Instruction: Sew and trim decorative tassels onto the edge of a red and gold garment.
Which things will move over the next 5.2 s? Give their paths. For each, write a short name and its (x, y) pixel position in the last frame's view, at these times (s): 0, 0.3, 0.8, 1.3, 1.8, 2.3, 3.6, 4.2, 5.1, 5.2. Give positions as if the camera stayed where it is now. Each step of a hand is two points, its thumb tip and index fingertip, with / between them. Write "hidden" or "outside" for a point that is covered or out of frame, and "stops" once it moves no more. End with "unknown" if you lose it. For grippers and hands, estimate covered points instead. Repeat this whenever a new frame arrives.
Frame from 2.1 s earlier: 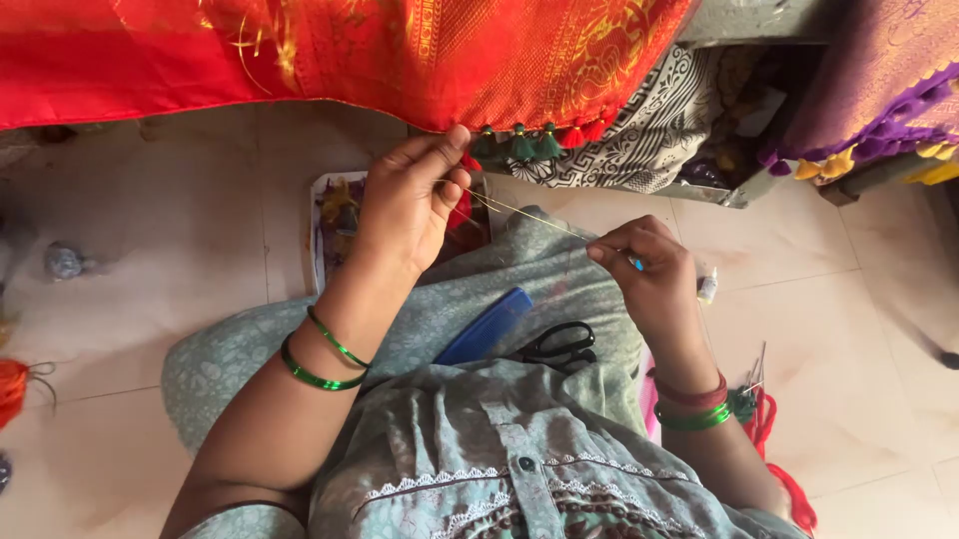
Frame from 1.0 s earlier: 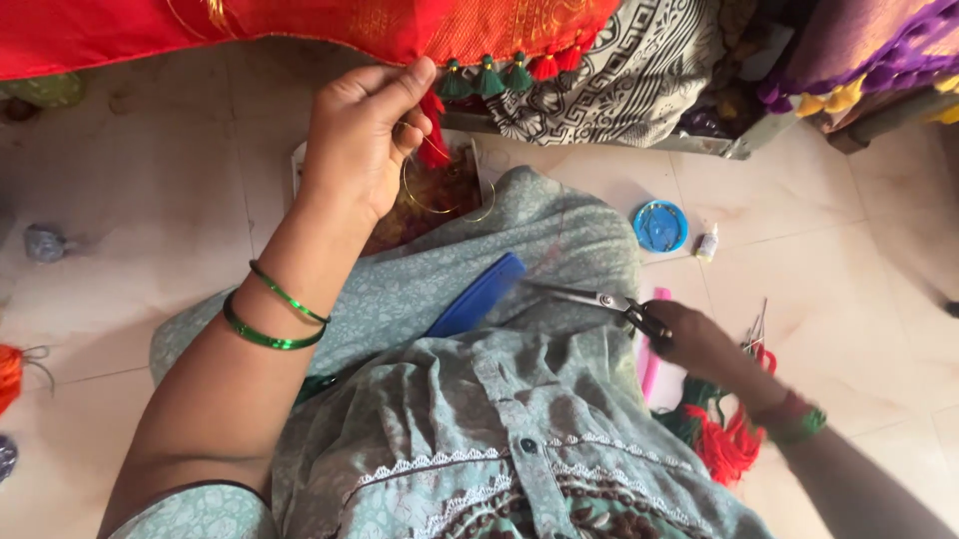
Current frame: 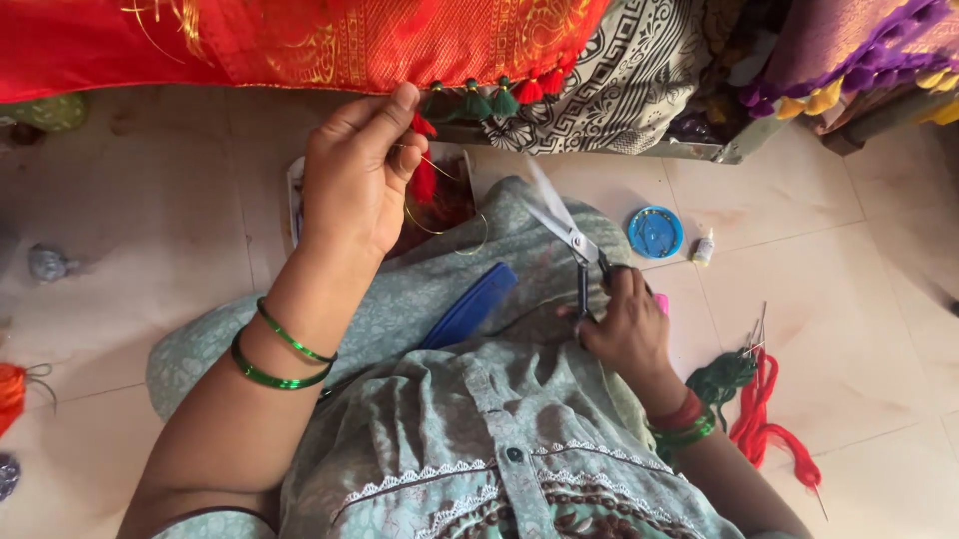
black-handled scissors: (577, 243) (559, 257) (582, 204) (603, 216) (605, 208) (531, 267) stops
red and gold sari: (315, 40) (318, 40) (344, 17) outside (360, 1) (302, 22) (348, 83) (317, 25) (299, 12) (303, 11)
thin gold thread: (442, 228) (443, 219) (466, 172) (437, 159) (420, 170) (424, 169) (429, 195) stops
left hand: (401, 95)/(409, 100) (404, 91)/(409, 96) (406, 104)/(409, 104) (388, 76)/(389, 90) (380, 78)/(382, 94) (407, 100)/(415, 99) (413, 113)/(417, 129) (436, 127)/(442, 137) (421, 120)/(427, 129) (420, 119)/(426, 130)
right hand: (578, 314)/(610, 281) (550, 320)/(593, 283) (550, 269)/(572, 256) (559, 251)/(582, 273) (575, 271)/(594, 264) (578, 301)/(573, 280) (529, 286)/(515, 270) (833, 152)/(812, 140) (506, 241)/(494, 187) (527, 234)/(520, 185)

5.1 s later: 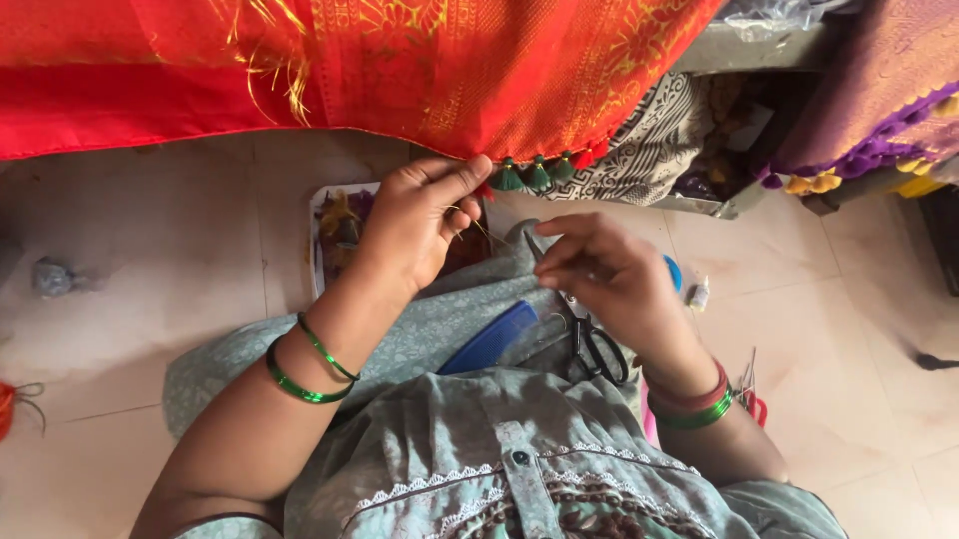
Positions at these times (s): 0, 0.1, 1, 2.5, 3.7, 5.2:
red and gold sari: (382, 64) (386, 65) (396, 74) (367, 78) (380, 46) (404, 49)
red thread bundle with needle: (482, 195) (481, 196) (471, 224) (467, 222) (489, 225) (520, 217)
thin gold thread: (477, 225) (474, 226) hidden hidden (482, 188) (493, 171)
left hand: (478, 164)/(480, 173) (477, 164)/(480, 173) (491, 183)/(482, 198) (477, 182)/(482, 183) (462, 180)/(462, 177) (487, 173)/(474, 179)
right hand: (549, 280)/(541, 230) (570, 275)/(568, 230) (583, 220)/(577, 195) (476, 142)/(475, 125) (508, 183)/(508, 164) (501, 171)/(507, 178)

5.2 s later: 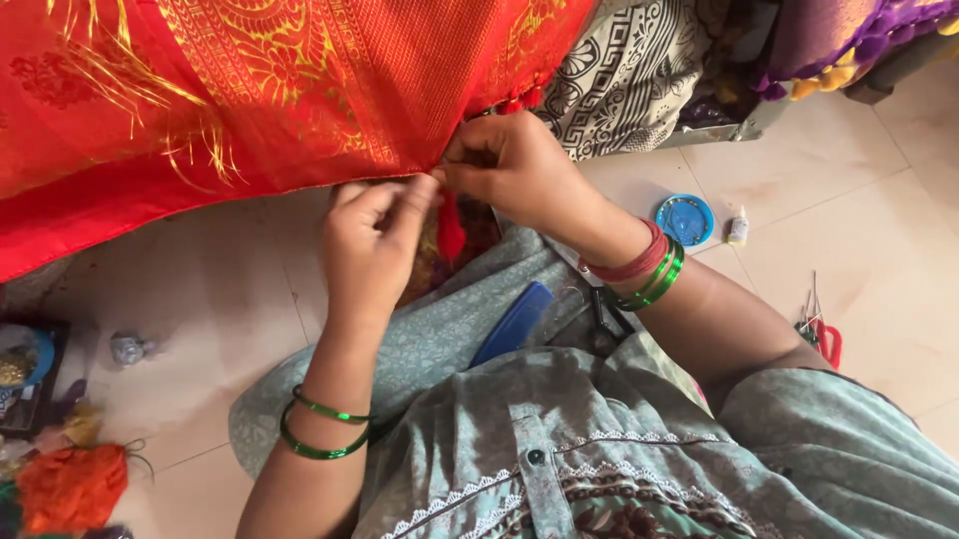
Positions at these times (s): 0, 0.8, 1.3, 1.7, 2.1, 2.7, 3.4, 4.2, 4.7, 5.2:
red and gold sari: (307, 93) (269, 114) (254, 111) (258, 112) (262, 103) (269, 98) (275, 103) (284, 98) (293, 98) (292, 93)
red thread bundle with needle: (450, 228) (414, 245) (418, 236) (399, 240) (424, 222) stops
thin gold thread: (436, 180) (444, 188) (435, 191) (430, 196) (424, 200) (426, 199) stops
left hand: (428, 184)/(421, 192) (445, 202)/(438, 194) (432, 203)/(431, 199) (403, 204)/(397, 192) (425, 211)/(422, 208) (415, 213)/(413, 214) (431, 216)/(427, 221) (451, 231)/(443, 221) (387, 210)/(393, 191) (391, 204)/(396, 189)
right hand: (442, 177)/(453, 182) (469, 206)/(454, 195) (443, 205)/(400, 162) (434, 203)/(410, 183) (445, 199)/(434, 190) (453, 186)/(445, 165) (447, 199)/(431, 185) (447, 218)/(451, 210) (478, 187)/(455, 171) (472, 200)/(465, 188)

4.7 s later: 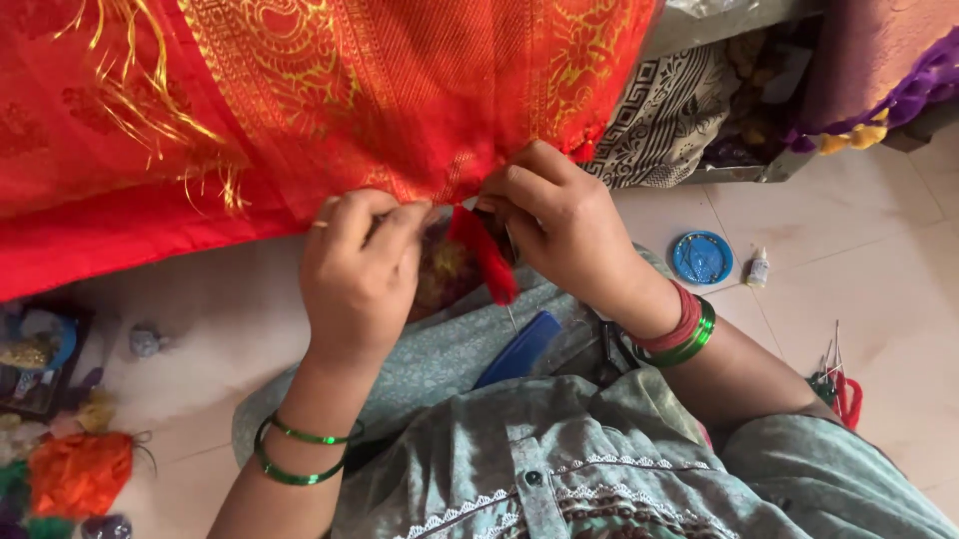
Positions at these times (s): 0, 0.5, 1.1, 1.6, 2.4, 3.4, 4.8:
black-handled scissors: (610, 337) (610, 337) (610, 337) (610, 337) (610, 337) hidden (565, 263)
red and gold sari: (330, 105) (325, 100) (323, 115) (311, 117) (305, 115) (311, 141) (298, 162)
red thread bundle with needle: (482, 255) (482, 255) (482, 255) (455, 259) (451, 288) (443, 244) (434, 267)
thin gold thread: (454, 204) (458, 208) (451, 201) (454, 194) hidden (458, 244) (410, 182)
left hand: (413, 220)/(421, 202) (418, 214)/(425, 200) (434, 206)/(422, 207) (430, 197)/(430, 200) (437, 217)/(423, 210) (443, 248)/(435, 241) (393, 195)/(386, 203)
right hand: (506, 204)/(486, 187) (500, 216)/(494, 204) (503, 223)/(471, 198) (483, 239)/(463, 225) (453, 218)/(435, 195) (486, 246)/(482, 246) (617, 327)/(624, 313)

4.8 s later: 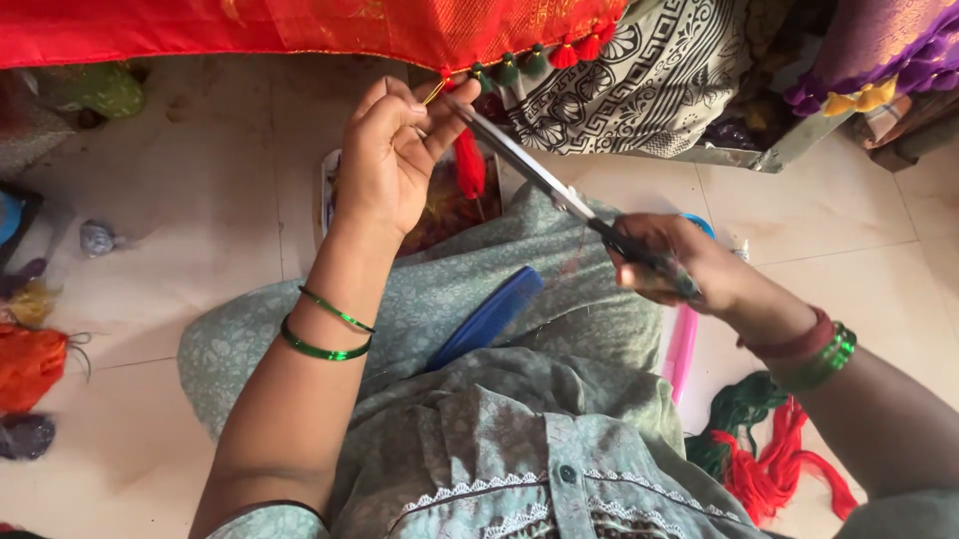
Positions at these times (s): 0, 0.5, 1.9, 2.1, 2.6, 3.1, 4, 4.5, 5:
black-handled scissors: (577, 207) (572, 197) (515, 111) (533, 146) (541, 299) stops
red and gold sari: (330, 27) (337, 14) (308, 29) (324, 39) (324, 39) (324, 39) (367, 24) (360, 31) (355, 33)
red thread bundle with needle: (468, 157) (452, 140) (433, 131) (448, 176) (434, 285) (410, 240) (476, 173) stops
left hand: (413, 107)/(405, 112) (404, 111)/(402, 121) (436, 112)/(449, 114) (440, 155)/(453, 155) (413, 308)/(424, 311) (369, 258)/(370, 241) (457, 119)/(457, 123) (453, 125)/(459, 120) (450, 125)/(449, 103)
right hand: (617, 279)/(622, 270) (614, 271)/(628, 266) (591, 190)/(626, 133) (606, 219)/(626, 180) (585, 298)/(573, 296) (471, 224)/(453, 216) (504, 144)/(493, 145) (518, 154)/(496, 142) (519, 143)/(494, 124)

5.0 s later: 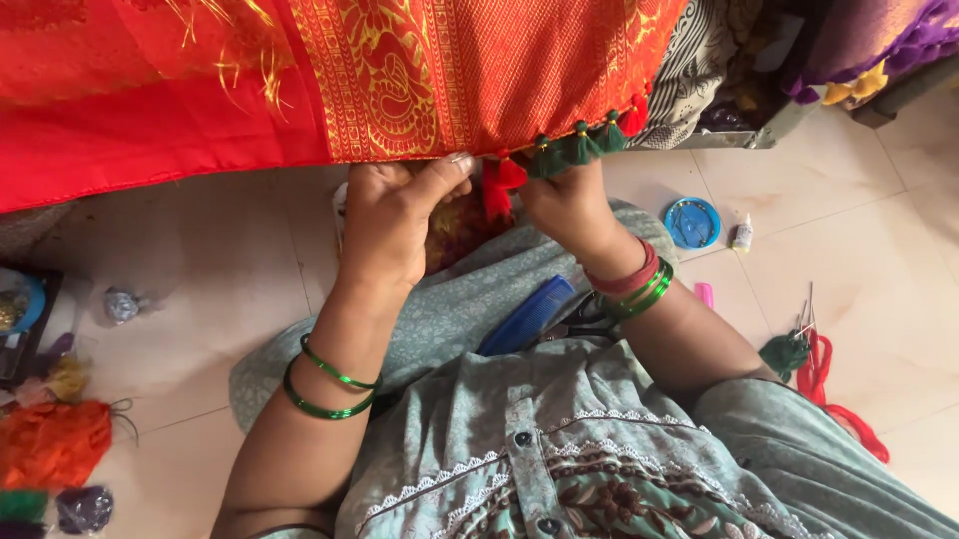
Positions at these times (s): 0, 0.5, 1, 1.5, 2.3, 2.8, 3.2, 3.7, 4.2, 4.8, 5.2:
blue comb: (526, 316) (526, 316) (526, 316) (526, 316) (526, 316) (526, 316) (526, 316) (526, 316) (526, 316) (505, 330) (527, 266)
red and gold sari: (357, 82) (333, 78) (337, 73) (338, 68) (335, 66) (331, 76) (349, 77) (358, 74) (338, 81) (344, 115) (345, 91)
red thread bundle with needle: (494, 198) (471, 233) (465, 202) (465, 192) (466, 194) (480, 76) (466, 217) (458, 191) (456, 191) (447, 163) (452, 174)
left hand: (458, 157)/(454, 135) (462, 121)/(462, 93) (449, 155)/(478, 181) (455, 140)/(476, 145) (440, 124)/(468, 110) (436, 127)/(456, 137) (460, 170)/(462, 155) (446, 163)/(447, 158) (448, 160)/(442, 155) (443, 130)/(438, 106) (445, 120)/(452, 119)
right hand: (525, 162)/(499, 147) (486, 189)/(470, 183) (480, 170)/(474, 170) (493, 131)/(499, 121) (500, 82)/(519, 83) (619, 5)/(605, 19) (507, 270)/(494, 278) (469, 137)/(460, 126) (454, 134)/(445, 116) (523, 315)/(516, 311) (550, 272)/(531, 273)

